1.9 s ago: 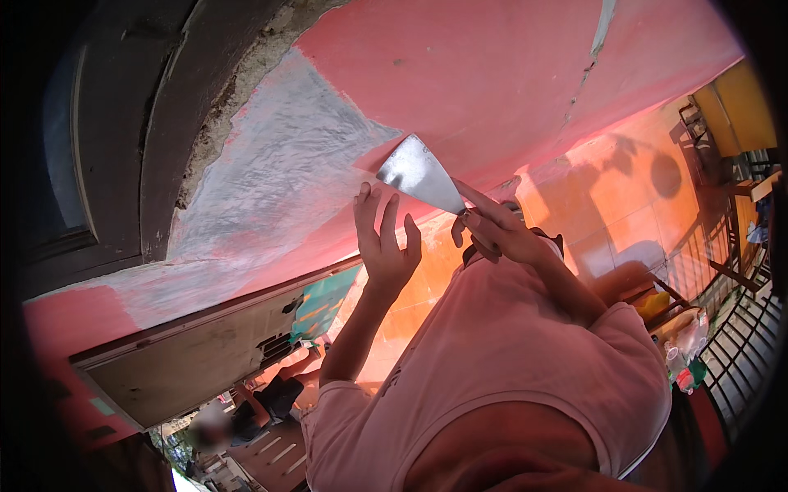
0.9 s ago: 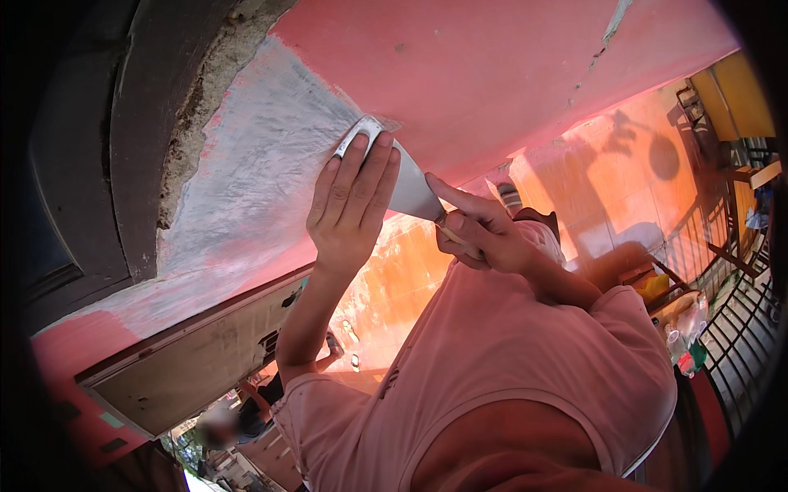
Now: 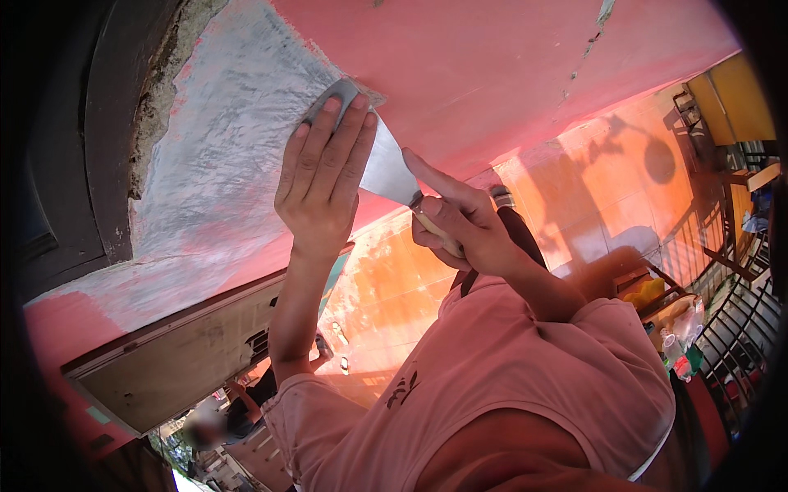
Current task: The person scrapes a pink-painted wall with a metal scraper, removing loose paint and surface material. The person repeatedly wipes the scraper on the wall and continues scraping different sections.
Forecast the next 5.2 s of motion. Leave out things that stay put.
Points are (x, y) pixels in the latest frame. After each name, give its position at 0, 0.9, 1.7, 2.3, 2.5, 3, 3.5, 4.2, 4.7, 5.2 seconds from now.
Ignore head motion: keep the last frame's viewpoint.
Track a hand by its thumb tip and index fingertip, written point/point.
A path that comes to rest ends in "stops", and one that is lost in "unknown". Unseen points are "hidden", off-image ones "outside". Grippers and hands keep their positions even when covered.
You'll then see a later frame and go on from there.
metal scraper with wooden handle: (385, 173) (380, 173) (371, 170) (366, 176) (367, 168) (358, 159) (358, 167) (350, 149) (344, 135) (351, 144)
left hand: (357, 146)/(370, 118) (356, 135)/(365, 106) (341, 126)/(350, 93) (333, 129)/(347, 90) (335, 131)/(344, 94) (320, 113)/(333, 70) (310, 116)/(323, 66) (309, 105)/(324, 54) (291, 96)/(315, 46) (303, 79)/(312, 36)
right hand: (434, 203)/(403, 153) (428, 207)/(400, 150) (418, 205)/(389, 143) (420, 208)/(386, 149) (416, 200)/(386, 140) (413, 192)/(380, 127) (419, 207)/(373, 137) (403, 187)/(368, 116) (399, 174)/(362, 101) (414, 180)/(374, 101)

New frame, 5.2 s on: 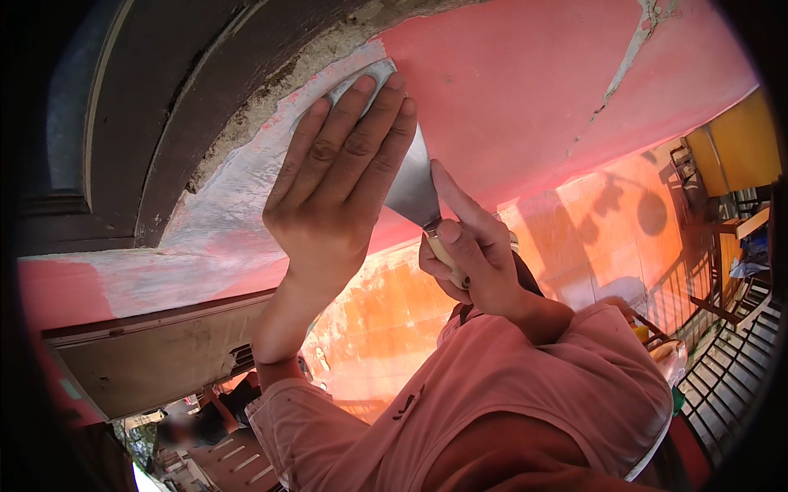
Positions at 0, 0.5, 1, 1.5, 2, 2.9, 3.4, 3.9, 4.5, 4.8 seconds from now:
metal scraper with wooden handle: (411, 188) (411, 173) (413, 170) (427, 171) (411, 143) (434, 158) (434, 150) (432, 147) (454, 152) (456, 224)
left hand: (384, 130)/(398, 97) (379, 138)/(405, 95) (389, 120)/(404, 96) (406, 128)/(418, 98) (388, 107)/(398, 75) (412, 115)/(425, 91) (408, 110)/(419, 76) (409, 106)/(418, 77) (425, 118)/(438, 95) (448, 223)/(463, 209)
right hand: (452, 222)/(426, 155) (448, 218)/(428, 150) (450, 204)/(430, 140) (456, 209)/(444, 148) (454, 192)/(438, 130) (467, 197)/(449, 143) (471, 191)/(451, 134) (468, 188)/(447, 132) (488, 190)/(464, 139) (483, 245)/(470, 217)

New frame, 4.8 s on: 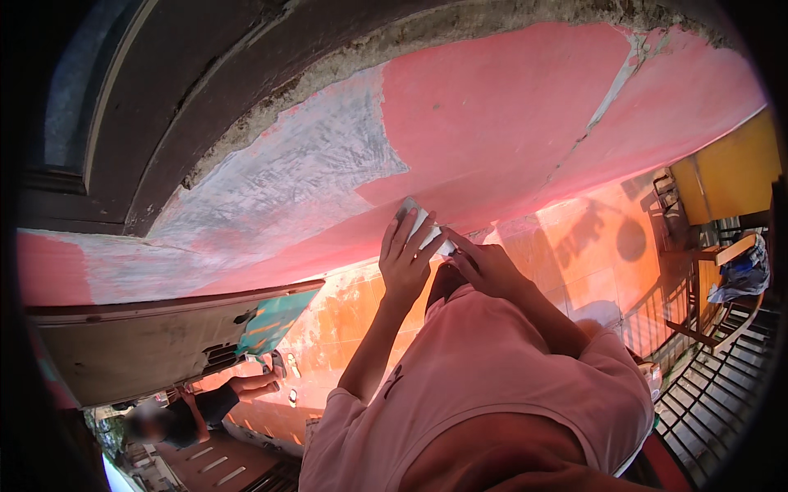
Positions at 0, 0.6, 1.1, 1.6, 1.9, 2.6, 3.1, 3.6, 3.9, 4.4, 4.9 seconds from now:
metal scraper with wooden handle: (436, 241) (448, 237) (419, 208) (395, 202) (396, 211) (439, 215) (430, 204) (435, 206) (439, 204) (448, 192) (445, 192)
left hand: (428, 240)/(443, 227) (439, 268)/(441, 250) (406, 214)/(458, 215) (383, 197)/(426, 227) (403, 206)/(436, 226) (409, 225)/(445, 196) (408, 173)/(455, 198) (419, 167)/(462, 208) (428, 165)/(463, 208) (432, 152)/(474, 201) (432, 146)/(475, 194)
right hand: (460, 264)/(450, 236) (487, 248)/(479, 248) (437, 224)/(433, 244) (415, 216)/(402, 227) (426, 224)/(416, 263) (456, 238)/(459, 274) (459, 218)/(434, 248) (452, 225)/(435, 207) (446, 236)/(467, 194) (457, 219)/(429, 239) (466, 213)/(443, 270)

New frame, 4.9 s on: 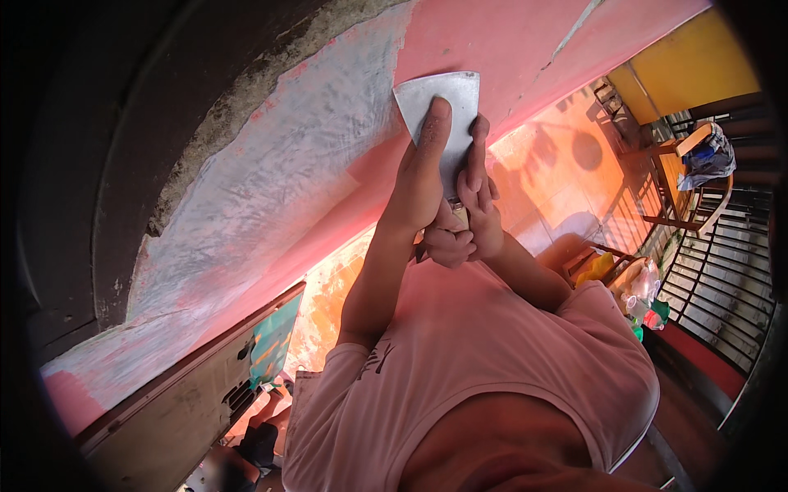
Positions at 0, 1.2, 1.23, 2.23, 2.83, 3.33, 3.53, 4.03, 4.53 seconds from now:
metal scraper with wooden handle: (448, 145) (468, 238) (469, 240) (527, 244) (624, 245) (604, 207) (605, 179) (642, 142) (652, 92)
left hand: (434, 98)/(480, 139) (470, 271)/(474, 271) (473, 273)/(476, 271) (532, 272)/(536, 257) (623, 265)/(625, 257) (608, 219)/(609, 218) (607, 189)/(611, 194) (638, 146)/(645, 160) (662, 114)/(663, 118)
right hand: (472, 161)/(462, 226) (548, 305)/(545, 299) (548, 302)/(546, 297) (521, 259)/(499, 256) (622, 259)/(604, 253) (643, 231)/(650, 233) (636, 204)/(642, 202) (655, 136)/(664, 123) (635, 91)/(650, 99)

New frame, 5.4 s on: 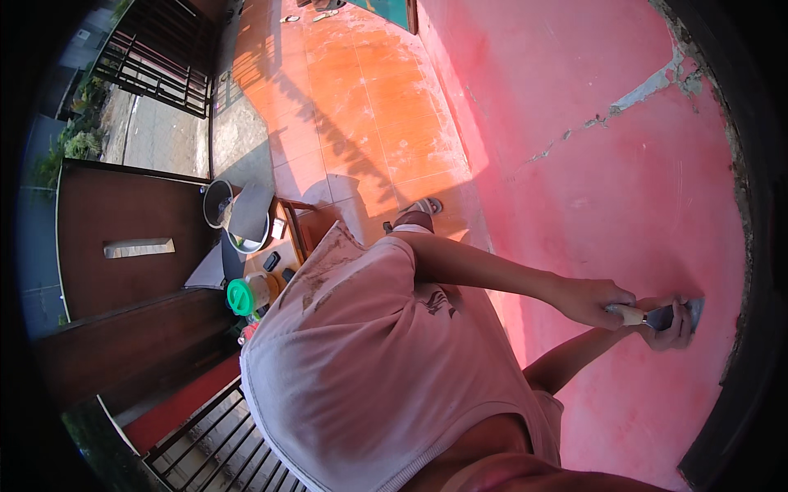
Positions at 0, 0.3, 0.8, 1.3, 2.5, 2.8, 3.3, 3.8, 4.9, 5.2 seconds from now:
metal scraper with wooden handle: (659, 317) (645, 300) (648, 257) (606, 133) (538, 32) (539, 26) (540, 17) (548, 4) outside outside
left hand: (616, 321)/(619, 317) (601, 305)/(612, 305) (605, 268)/(620, 267) (564, 140)/(572, 143) (502, 35)/(511, 46) (501, 27)/(512, 40) (501, 19)/(514, 29) (505, 7)/(521, 15) outside/(544, 0) outside/(546, 1)
right hand: (685, 290)/(676, 302) (670, 275)/(661, 283) (668, 232)/(652, 241) (620, 112)/(602, 117) (543, 18)/(525, 17) (545, 10)/(527, 14) (548, 2)/(529, 4) outside outside outside

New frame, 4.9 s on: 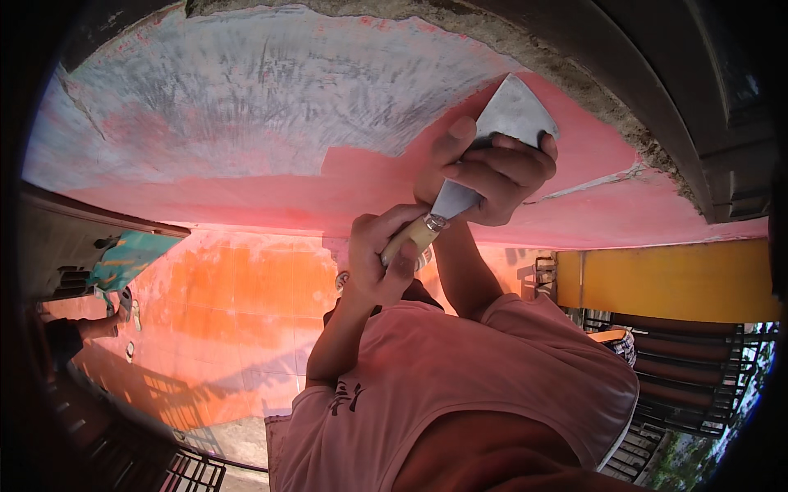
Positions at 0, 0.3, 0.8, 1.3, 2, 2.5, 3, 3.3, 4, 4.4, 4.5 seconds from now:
metal scraper with wooden handle: (474, 175) (478, 174) (427, 214) (430, 209) (417, 201) (417, 205) (408, 205) (403, 205) (450, 261) (437, 281) (416, 285)
left hand: (411, 249)/(431, 217) (423, 246)/(436, 217) (421, 260)/(431, 261) (425, 253)/(446, 267) (414, 251)/(447, 260) (408, 253)/(441, 263) (400, 253)/(431, 267) (392, 250)/(423, 263) (435, 298)/(441, 308) (416, 326)/(421, 321) (403, 331)/(410, 328)
right hand: (450, 118)/(448, 171) (451, 121)/(453, 174) (401, 196)/(407, 228) (401, 195)/(418, 227) (391, 187)/(411, 214) (385, 187)/(404, 214) (377, 189)/(396, 213) (370, 190)/(385, 211) (436, 231)/(439, 264) (416, 245)/(420, 286) (397, 250)/(404, 291)

